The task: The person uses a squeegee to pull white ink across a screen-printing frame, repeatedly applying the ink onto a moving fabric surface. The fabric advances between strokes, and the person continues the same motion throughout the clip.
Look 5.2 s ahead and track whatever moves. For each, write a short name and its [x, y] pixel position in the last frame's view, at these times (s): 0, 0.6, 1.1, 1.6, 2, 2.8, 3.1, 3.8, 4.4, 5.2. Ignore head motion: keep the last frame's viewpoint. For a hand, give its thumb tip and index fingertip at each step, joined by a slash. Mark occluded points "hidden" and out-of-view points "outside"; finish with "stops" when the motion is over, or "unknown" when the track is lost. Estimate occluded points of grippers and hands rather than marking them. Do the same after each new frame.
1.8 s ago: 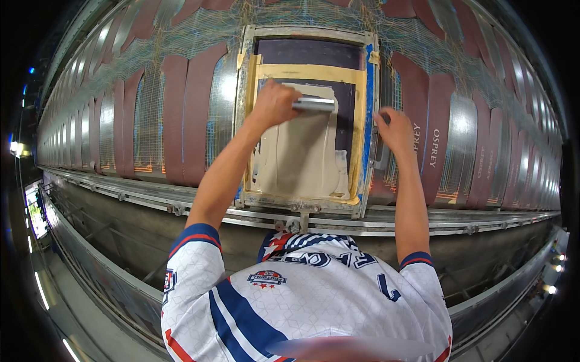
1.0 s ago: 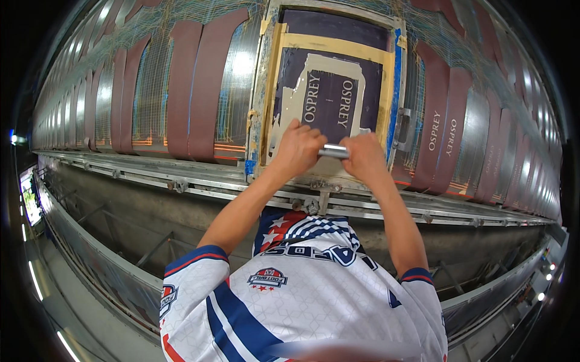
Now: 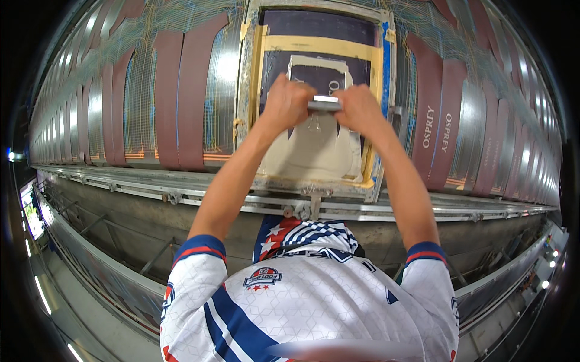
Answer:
metal-handled squeegee: [323, 104] [319, 159] [225, 143] [194, 162] [194, 108] [198, 115] [199, 136] [200, 64] [197, 147] [125, 148]
taped metal screen-printing frame: [314, 98] [313, 96] [229, 87] [194, 98] [192, 92] [180, 94] [180, 94] [180, 94] [182, 97] [115, 111]
left hand: [313, 109]/[309, 103] [299, 158]/[307, 151] [219, 148]/[215, 141] [189, 167]/[186, 159] [188, 115]/[182, 107] [191, 120]/[187, 112] [190, 139]/[186, 131] [194, 79]/[190, 69] [189, 151]/[187, 140] [122, 152]/[119, 146]
right hand: [336, 113]/[339, 106] [397, 97]/[399, 101] [312, 79]/[316, 80] [271, 78]/[278, 83] [272, 79]/[284, 82] [211, 116]/[210, 110] [210, 137]/[210, 131] [211, 74]/[213, 67] [272, 73]/[291, 69] [164, 86]/[173, 89]

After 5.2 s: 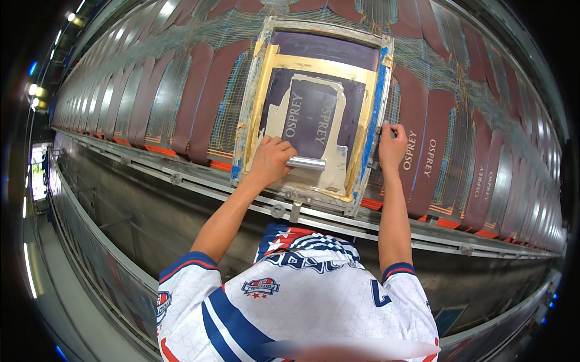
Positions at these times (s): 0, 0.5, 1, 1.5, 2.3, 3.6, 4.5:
metal-handled squeegee: [300, 163] [282, 159] [268, 165] [266, 166] [259, 163] [319, 117] [312, 151]
taped metal screen-printing frame: [313, 113] [318, 112] [314, 106] [310, 107] [303, 96] [317, 114] [317, 114]
left hand: [290, 165]/[293, 157] [280, 166]/[281, 157] [264, 167]/[268, 157] [259, 166]/[268, 156] [255, 166]/[261, 156] [309, 121]/[308, 112] [299, 155]/[301, 147]
right hand: [386, 122]/[388, 128] [367, 120]/[371, 124] [369, 122]/[370, 125] [368, 123]/[369, 124] [363, 121]/[366, 122] [379, 115]/[391, 113] [324, 159]/[326, 153]

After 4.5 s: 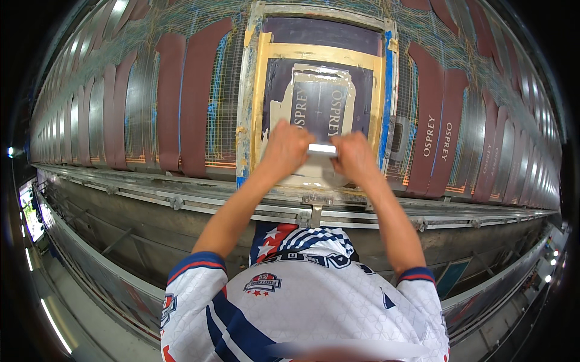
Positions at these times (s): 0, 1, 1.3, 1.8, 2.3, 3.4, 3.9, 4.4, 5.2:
metal-handled squeegee: [321, 149] [327, 93] [320, 166] [315, 172] [194, 153] [203, 68] [206, 129] [205, 91] [204, 132]
taped metal screen-printing frame: [316, 100] [316, 100] [316, 100] [313, 106] [209, 96] [202, 100] stops
left hand: [306, 154]/[308, 146] [315, 101]/[314, 92] [303, 172]/[308, 161] [300, 174]/[305, 161] [192, 157]/[190, 151] [197, 79]/[194, 70] [198, 135]/[196, 128] [197, 99]/[194, 93] [193, 136]/[191, 131]
right hand: [335, 156]/[337, 150] [339, 107]/[340, 96] [326, 172]/[329, 152] [406, 106]/[405, 113] [277, 88]/[282, 87] [210, 76]/[218, 67] [215, 134]/[217, 128] [215, 96]/[218, 88] [214, 139]/[216, 129]

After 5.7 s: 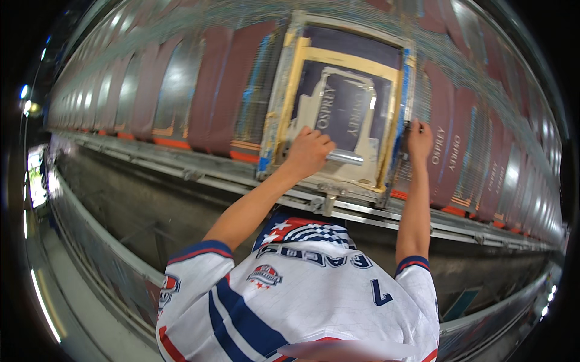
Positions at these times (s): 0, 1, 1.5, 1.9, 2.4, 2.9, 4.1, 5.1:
metal-handled squeegee: [337, 157] [239, 140] [262, 66] [267, 62] [251, 134] [269, 57] [237, 133] [176, 104]
taped metal screen-printing frame: [339, 106] [258, 88] [256, 86] [256, 86] [256, 86] [256, 86] [251, 86] [188, 87]
left hand: [323, 158]/[330, 149] [235, 145]/[233, 141] [254, 73]/[253, 64] [256, 68]/[256, 62] [241, 134]/[240, 128] [260, 65]/[260, 57] [229, 133]/[228, 129] [173, 110]/[171, 104]
right hand: [414, 119]/[417, 124] [328, 87]/[334, 89] [294, 63]/[306, 60] [274, 70]/[280, 66] [261, 134]/[260, 130] [274, 63]/[282, 59] [326, 81]/[331, 90] [231, 79]/[240, 83]

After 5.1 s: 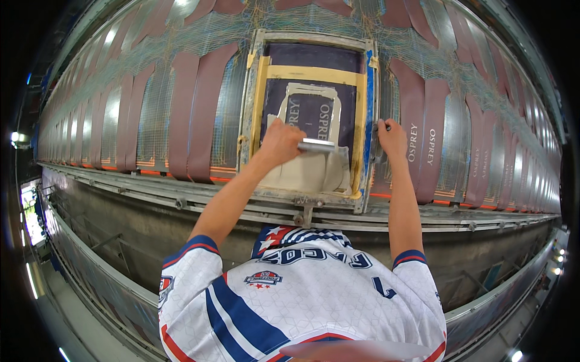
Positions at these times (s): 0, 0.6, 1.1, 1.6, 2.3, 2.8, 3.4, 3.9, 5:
metal-handled squeegee: [309, 145] [317, 87] [313, 172] [316, 81] [310, 170] [315, 174] [299, 179] [307, 134] [309, 162]
left hand: [302, 152]/[298, 143] [308, 95]/[306, 89] [301, 171]/[301, 168] [308, 88]/[306, 81] [297, 174]/[300, 167] [300, 176]/[303, 170] [291, 181]/[291, 175] [299, 140]/[293, 131] [298, 159]/[296, 157]
right hand: [378, 121]/[383, 125] [328, 97]/[330, 92] [323, 175]/[326, 172] [329, 88]/[329, 84] [324, 164]/[331, 143] [396, 116]/[397, 124] [380, 115]/[378, 121] [380, 121]/[383, 125] [321, 164]/[323, 158]

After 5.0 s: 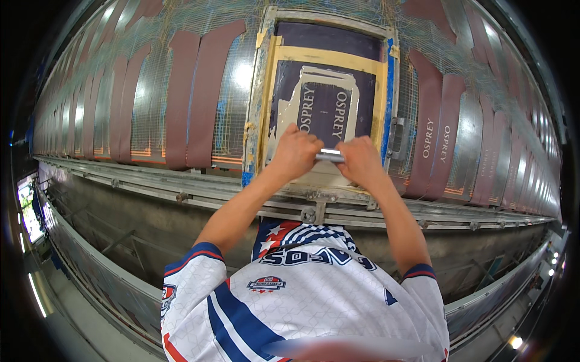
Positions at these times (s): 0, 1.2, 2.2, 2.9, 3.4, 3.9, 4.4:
metal-handled squeegee: [327, 156] [328, 170] [193, 155] [207, 72] [210, 77] [204, 129] [214, 62]
taped metal screen-printing frame: [323, 104] [327, 110] [206, 96] [210, 98] stops
left hand: [315, 152]/[314, 150] [313, 170]/[315, 165] [190, 160]/[186, 153] [201, 82]/[196, 75] [202, 87]/[198, 83] [196, 132]/[192, 125] [207, 72]/[203, 63]
right hand: [339, 158]/[341, 152] [395, 121]/[401, 118] [276, 86]/[285, 92] [237, 68]/[252, 63] [220, 87]/[222, 80] [214, 133]/[215, 124] [221, 69]/[226, 63]

